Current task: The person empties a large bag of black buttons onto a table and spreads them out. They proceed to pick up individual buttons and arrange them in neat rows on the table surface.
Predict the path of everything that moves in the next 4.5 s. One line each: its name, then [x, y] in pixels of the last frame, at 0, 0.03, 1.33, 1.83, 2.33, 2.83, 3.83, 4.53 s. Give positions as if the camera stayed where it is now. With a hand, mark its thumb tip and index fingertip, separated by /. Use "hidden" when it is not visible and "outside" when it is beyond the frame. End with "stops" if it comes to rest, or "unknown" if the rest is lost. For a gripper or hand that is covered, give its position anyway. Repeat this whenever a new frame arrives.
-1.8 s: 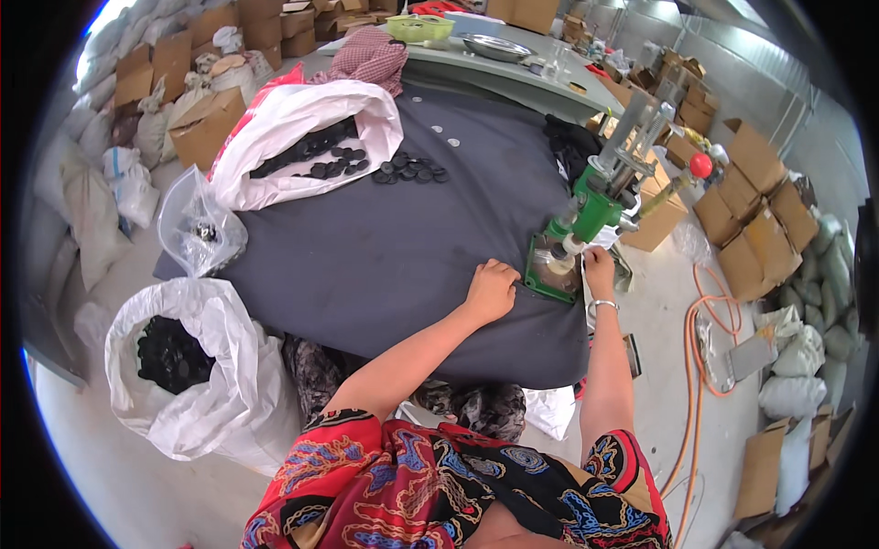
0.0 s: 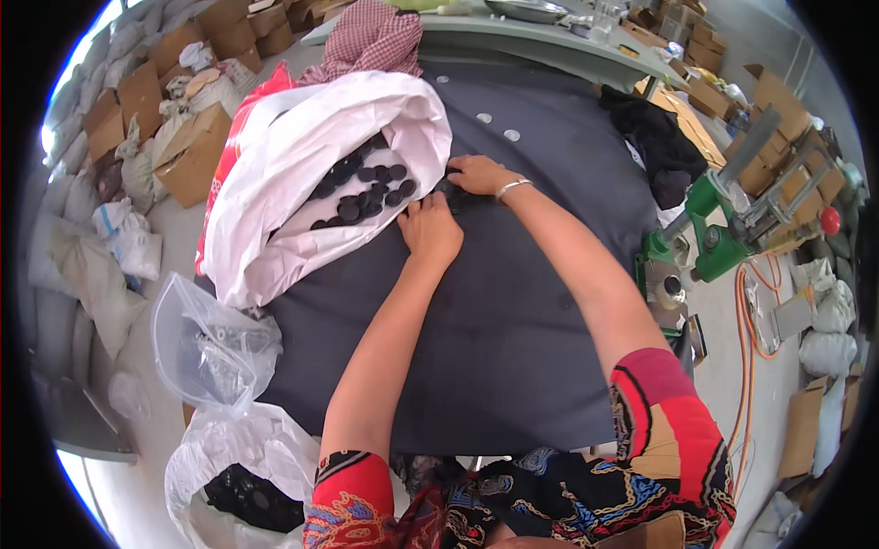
pile of black buttons: [364, 189] [364, 189] [373, 209] [413, 228] [445, 276] [445, 276] [452, 273] [414, 289]
left hand: [442, 220]/[435, 204] [444, 220]/[437, 206] [315, 194]/[294, 180] [384, 199]/[369, 183] [319, 195]/[302, 190] [307, 185]/[289, 172] [421, 228]/[409, 216] [192, 230]/[190, 244]
right hand: [452, 181]/[447, 172] [450, 187]/[445, 178] [338, 150]/[339, 131] [385, 187]/[381, 184] [412, 182]/[420, 182] [332, 139]/[333, 119] [435, 197]/[432, 173] [408, 208]/[399, 198]

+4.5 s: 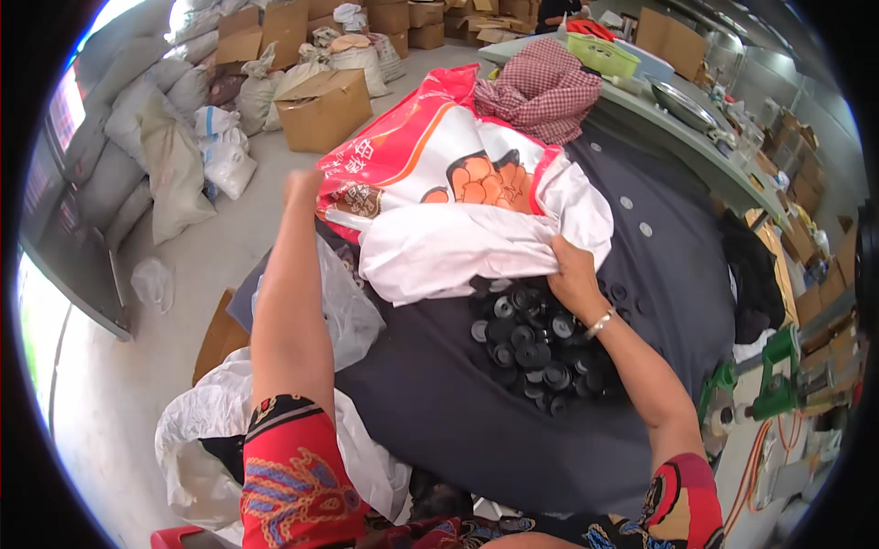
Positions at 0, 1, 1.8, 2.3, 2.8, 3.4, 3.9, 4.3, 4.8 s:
red and white woven feed sack: [460, 192] [465, 208] [505, 194] [503, 175] [564, 163] [575, 146] [567, 135] [584, 122] [603, 123]
left hand: [317, 174]/[307, 185] [309, 167]/[318, 178] [468, 27]/[476, 7] outside unknown
right hand: [553, 263]/[551, 250] [593, 264]/[595, 263] [610, 97]/[607, 129] [627, 47]/[623, 53] [725, 12]/[713, 10] [701, 109]/[697, 111] [661, 93]/[662, 95] [697, 72]/[699, 64] [721, 63]/[717, 60]

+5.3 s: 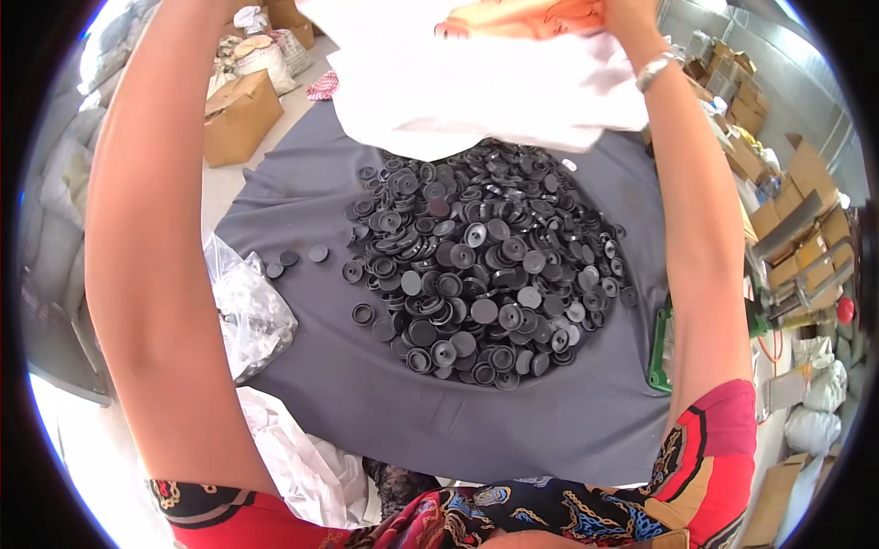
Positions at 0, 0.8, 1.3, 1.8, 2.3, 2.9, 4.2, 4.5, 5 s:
red and white woven feed sack: [467, 58] [434, 17] outside outside hidden hidden [671, 510] stops
white woven sack: hidden hidden hidden [667, 491] [667, 491] [667, 491] [693, 439] [701, 436] [722, 439]
right hand: outside outside [649, 289]/[660, 255] [595, 478]/[576, 287] unknown

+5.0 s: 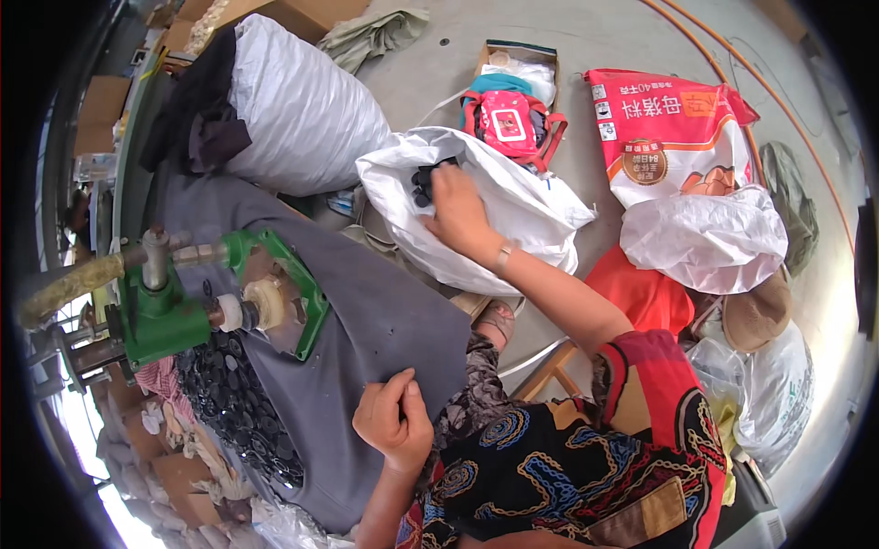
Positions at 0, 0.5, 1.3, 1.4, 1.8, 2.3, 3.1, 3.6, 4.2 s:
white woven sack: [474, 209] [460, 198] [449, 196] [445, 194] [427, 197] [381, 196] [446, 190] outside outside
left hand: [406, 377]/[408, 370] [405, 383]/[408, 375] [409, 381]/[411, 373] [409, 383]/[411, 376] [416, 382]/[418, 375] [415, 380]/[417, 374] [421, 377]/[421, 372] [435, 350]/[430, 346] [328, 463]/[315, 465]
right hand: [431, 207]/[449, 169] [351, 216]/[341, 200] [334, 218]/[329, 209] [353, 216]/[353, 208] [445, 164]/[453, 154] [412, 137]/[413, 132] [424, 275]/[418, 259] [485, 208]/[481, 196] [308, 433]/[275, 437]

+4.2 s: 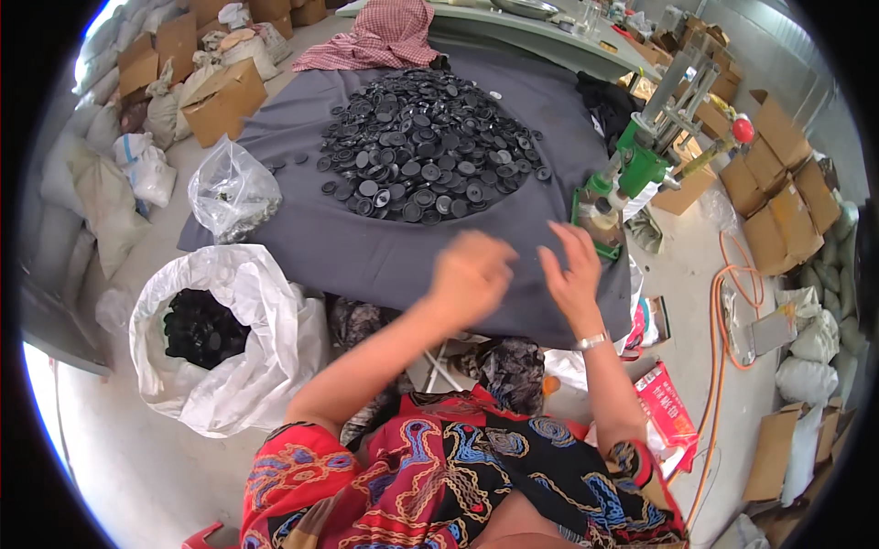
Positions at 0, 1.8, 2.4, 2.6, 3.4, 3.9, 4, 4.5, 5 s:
round black button: hidden hidden hidden hidden [494, 402] [433, 254] [430, 256] hidden hidden
left hand: [497, 268]/[503, 256] [342, 168]/[324, 158] [423, 206]/[414, 177] [426, 263]/[420, 231] [486, 411]/[491, 401] [415, 268]/[422, 252] [370, 254]/[372, 234] [386, 227]/[391, 209] [396, 238]/[390, 226]
right hand: [543, 250]/[552, 225] [411, 215]/[407, 186] [442, 244]/[442, 212] [480, 280]/[485, 256] [485, 298]/[494, 274] [457, 282]/[458, 256] [462, 290]/[462, 265] [410, 221]/[414, 217] [419, 227]/[420, 226]

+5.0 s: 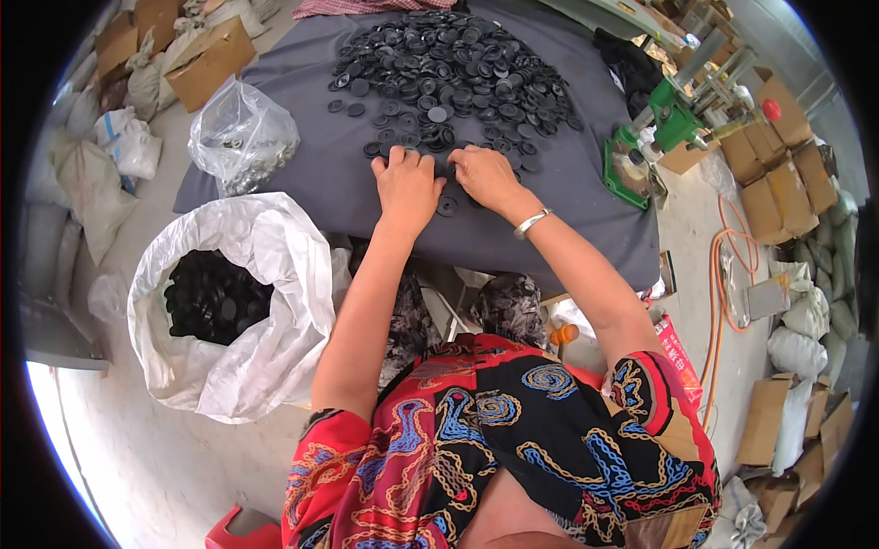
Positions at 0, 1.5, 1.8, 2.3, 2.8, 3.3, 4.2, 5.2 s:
round black button: hidden hidden [387, 134] [351, 150] [339, 170] stops
left hand: [435, 178]/[429, 165] [359, 191]/[357, 188] [362, 192]/[359, 187] [356, 195]/[355, 188] [354, 199]/[350, 183] [321, 189]/[320, 176] [329, 189]/[328, 182] [324, 187]/[326, 181]
right hand: [458, 167]/[459, 167] [387, 151]/[390, 141] [390, 155]/[388, 139] [351, 160]/[353, 145] [408, 160]/[393, 152] [389, 147]/[375, 140] [343, 121]/[348, 115] [360, 148]/[361, 127]

